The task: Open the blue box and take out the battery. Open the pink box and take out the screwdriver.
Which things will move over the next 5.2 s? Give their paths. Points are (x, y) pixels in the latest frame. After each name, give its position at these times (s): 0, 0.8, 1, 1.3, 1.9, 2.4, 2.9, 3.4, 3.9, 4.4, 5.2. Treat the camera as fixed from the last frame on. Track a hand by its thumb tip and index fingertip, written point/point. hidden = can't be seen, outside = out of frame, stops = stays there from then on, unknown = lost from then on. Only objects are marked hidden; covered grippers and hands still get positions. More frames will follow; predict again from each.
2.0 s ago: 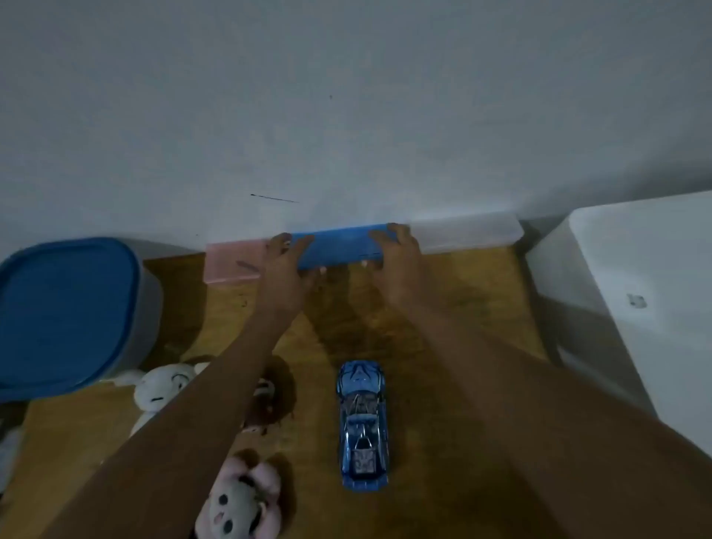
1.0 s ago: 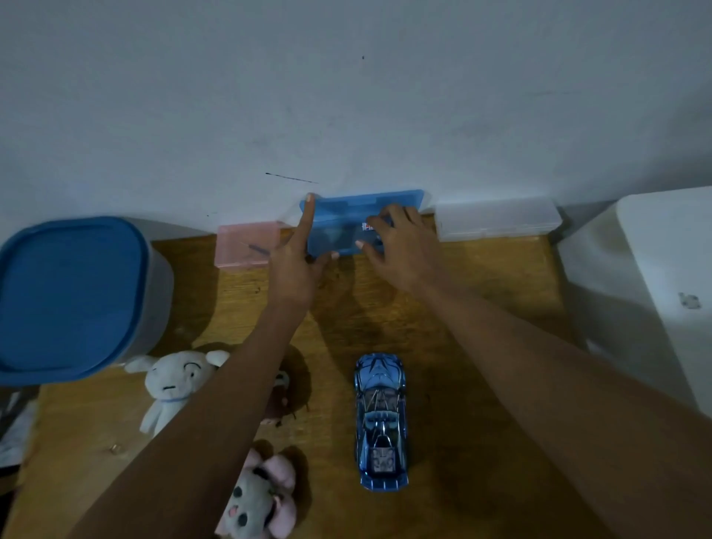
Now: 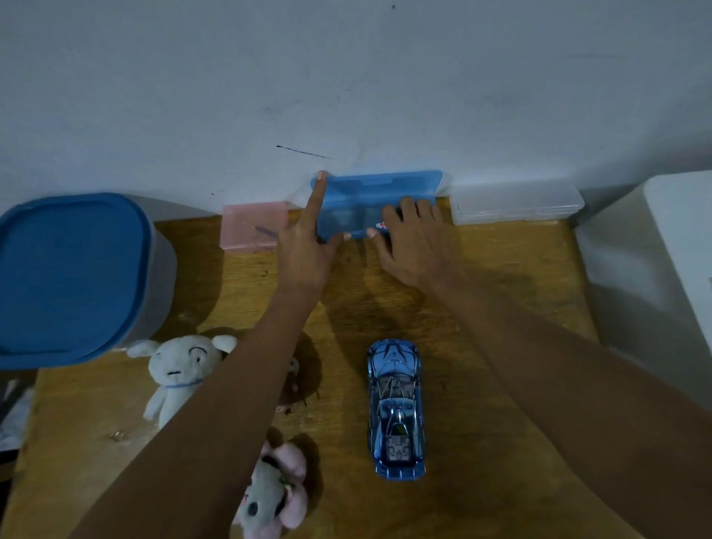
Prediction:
long blue plastic box: (376, 204) (377, 206) (378, 206) (377, 205) (376, 213) (375, 214) (364, 216) (372, 218) stops
small black screwdriver: (266, 231) (266, 231) (266, 231) (266, 231) (266, 231) (266, 231) (266, 231) (266, 231) (266, 231) (266, 231) (272, 186)
bunch of blue and white batteries: (382, 227) (397, 252) (394, 258) (404, 262) (424, 272) stops
left hand: (342, 235)/(310, 172) (342, 236)/(313, 172) (343, 236)/(313, 175) (342, 234)/(313, 174) (338, 237)/(313, 181) (342, 236)/(326, 211) (281, 223)/(271, 198) (233, 253)/(223, 219) (224, 234)/(202, 199) (229, 240)/(188, 184) (234, 240)/(190, 187)
right hand: (375, 228)/(393, 220) (390, 253)/(397, 246) (390, 255)/(396, 248) (387, 255)/(394, 249) (410, 220)/(419, 203) (408, 223)/(417, 206) (355, 210)/(360, 192) (268, 247)/(264, 218) (257, 217)/(261, 204) (257, 218)/(264, 196) (271, 202)/(273, 189)

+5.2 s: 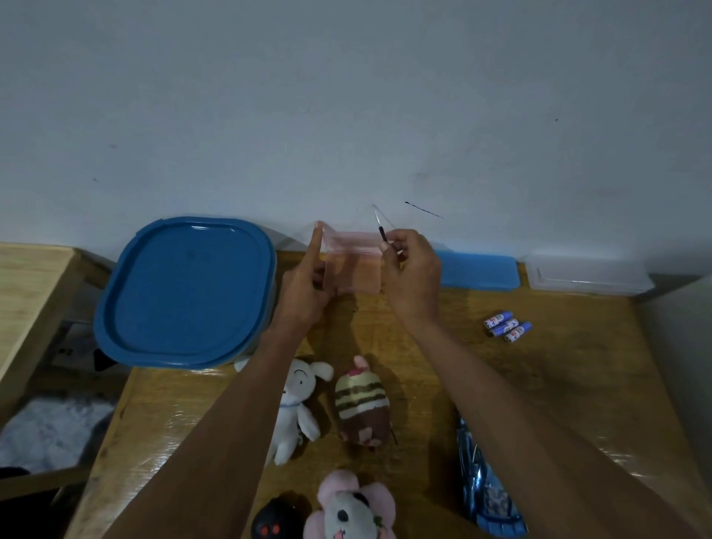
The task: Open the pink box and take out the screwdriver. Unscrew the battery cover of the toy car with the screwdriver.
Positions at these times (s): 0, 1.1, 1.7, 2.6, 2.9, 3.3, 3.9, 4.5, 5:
blue toy car: (485, 483) (485, 483) (495, 467) (530, 412) (542, 386) (560, 377) (622, 386) (629, 392) (625, 400)
small black screwdriver: (383, 232) (424, 267) (600, 357) (670, 338) outside outside (700, 308) (680, 311) (671, 304)
black battery cover: hidden hidden hidden hidden hidden (573, 372) (633, 380) (641, 388) (637, 397)
left hand: (338, 274)/(315, 223) (380, 304)/(370, 267) (567, 485)/(505, 391) (564, 432)/(548, 336) (551, 369)/(582, 335) (570, 386)/(602, 332) (664, 438)/(638, 324) (658, 447)/(629, 334) (656, 453)/(623, 347)
right hand: (387, 245)/(389, 235) (436, 281)/(429, 269) (622, 388)/(610, 366) (711, 377)/(695, 365) outside outside outside outside outside

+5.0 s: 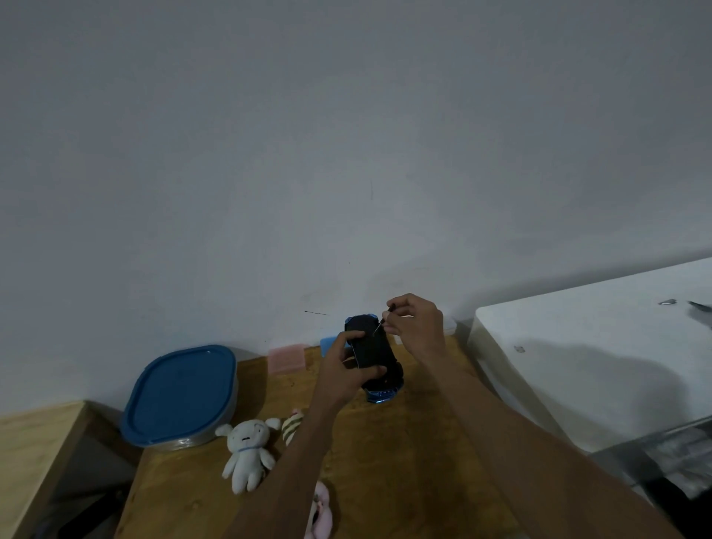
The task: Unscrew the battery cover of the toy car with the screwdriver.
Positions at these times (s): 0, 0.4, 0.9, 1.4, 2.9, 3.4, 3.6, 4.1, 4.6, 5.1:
blue toy car: (373, 357) (371, 356) (369, 357) (373, 357) (376, 357) (377, 357) (378, 360) (377, 360) (371, 384) (369, 415)
small black screwdriver: (384, 320) (383, 320) (380, 319) (377, 307) (379, 305) (381, 307) (380, 310) (389, 310) (417, 392) (408, 431)
black battery cover: (372, 352) (370, 352) (369, 352) (371, 351) (373, 349) (375, 350) (375, 353) (376, 356) (370, 380) (366, 412)
left hand: (382, 370)/(363, 337) (381, 370)/(361, 337) (378, 369)/(359, 337) (381, 367)/(361, 337) (389, 364)/(366, 335) (387, 365)/(366, 336) (388, 368)/(367, 339) (384, 373)/(367, 341) (379, 395)/(363, 366) (376, 431)/(363, 396)
right hand: (387, 315)/(389, 309) (388, 316)/(390, 310) (384, 315)/(386, 309) (375, 310)/(378, 305) (377, 307)/(379, 299) (378, 309)/(380, 296) (383, 311)/(379, 296) (392, 307)/(394, 296) (417, 397)/(419, 390) (414, 431)/(413, 428)

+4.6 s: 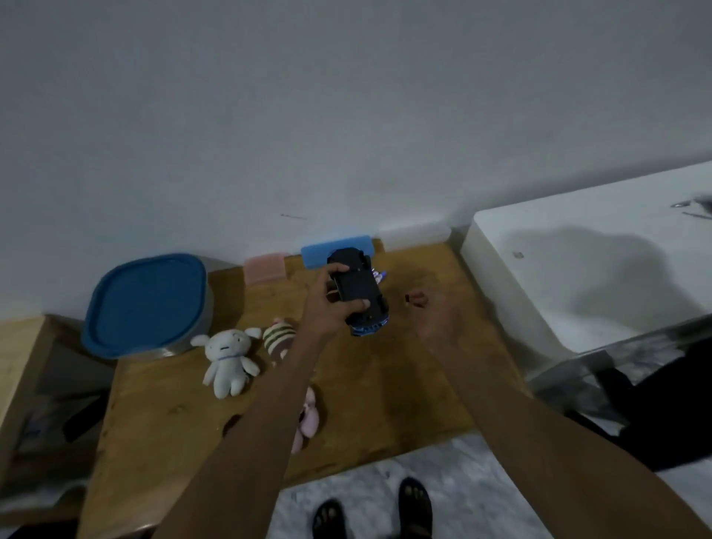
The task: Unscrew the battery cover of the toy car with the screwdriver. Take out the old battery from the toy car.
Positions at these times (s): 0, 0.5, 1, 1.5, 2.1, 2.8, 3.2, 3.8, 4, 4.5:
blue toy car: (358, 291) (355, 322) (344, 330) (341, 330) (349, 329) (352, 323) stops
small black screwdriver: (409, 299) (397, 338) (401, 360) stops
black battery cover: (357, 287) (353, 320) (342, 327) (369, 311) (383, 366) stops
bunch of blue and white batteries: hidden hidden hidden (340, 329) (349, 328) (354, 322) (351, 320) hidden hidden hidden
left hand: (367, 302)/(349, 272) (363, 338)/(348, 304) (352, 347)/(339, 314) (347, 347)/(333, 302) (356, 353)/(341, 305) (369, 354)/(345, 303) (369, 350)/(342, 300) stops
right hand: (407, 304)/(409, 297) (402, 337)/(400, 334) (349, 317)/(347, 307) (380, 297)/(379, 293) (387, 338)/(387, 334) (362, 309)/(365, 310) (351, 300)/(356, 304) (349, 317)/(345, 314) (343, 316)/(345, 311) (339, 309)/(347, 309)

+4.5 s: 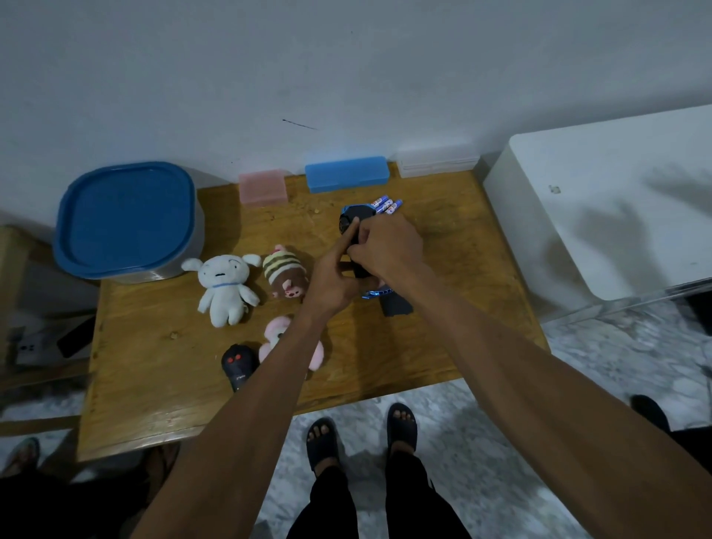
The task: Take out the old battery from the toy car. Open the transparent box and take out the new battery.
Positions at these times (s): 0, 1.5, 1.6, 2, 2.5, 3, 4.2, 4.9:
blue toy car: (363, 251) (349, 240) (349, 239) (353, 241) (358, 257) (354, 270) (345, 256) (345, 256)
bunch of blue and white batteries: hidden (368, 244) (367, 244) (369, 239) (401, 222) (403, 237) (461, 173) (465, 144)
left hand: (379, 284)/(355, 224) (368, 274)/(339, 214) (366, 274)/(339, 213) (369, 276)/(346, 216) (362, 291)/(341, 229) (357, 298)/(340, 240) (419, 170)/(410, 146) (418, 174)/(400, 135)
right hand: (351, 239)/(361, 240) (366, 240)/(369, 245) (365, 239)/(370, 244) (356, 230)/(367, 233) (388, 203)/(382, 221) (386, 225)/(378, 232) (451, 164)/(455, 148) (452, 131)/(463, 137)

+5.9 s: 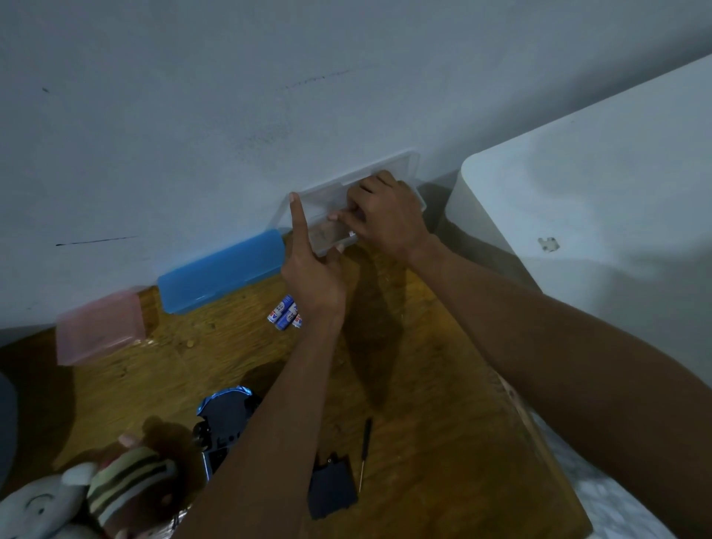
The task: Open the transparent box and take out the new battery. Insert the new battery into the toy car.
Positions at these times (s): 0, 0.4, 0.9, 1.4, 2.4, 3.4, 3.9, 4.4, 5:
transparent plastic box: (354, 204) (352, 206) (361, 216) (359, 214) (333, 252) stops
blue toy car: (225, 428) (225, 428) (225, 428) (225, 428) (225, 428) (237, 454) (187, 411) (186, 411) (170, 401)
bunch of blue and white batteries: (285, 313) (285, 313) (285, 313) (285, 313) (290, 325) (275, 384) (229, 350) (193, 379) (169, 389)
left hand: (334, 243)/(288, 200) (333, 243)/(283, 200) (342, 241)/(302, 211) (339, 237)/(311, 221) (242, 416)/(199, 351) (258, 510)/(232, 432) (217, 501)/(125, 372) (215, 501)/(125, 375) (208, 484)/(97, 371)
right hand: (332, 211)/(357, 208) (354, 193)/(360, 169) (370, 223)/(380, 204) (383, 207)/(405, 184) (277, 341)/(283, 319) (252, 382)/(244, 391) (182, 360)/(198, 352) (136, 405)/(166, 403) (149, 394)/(157, 404)

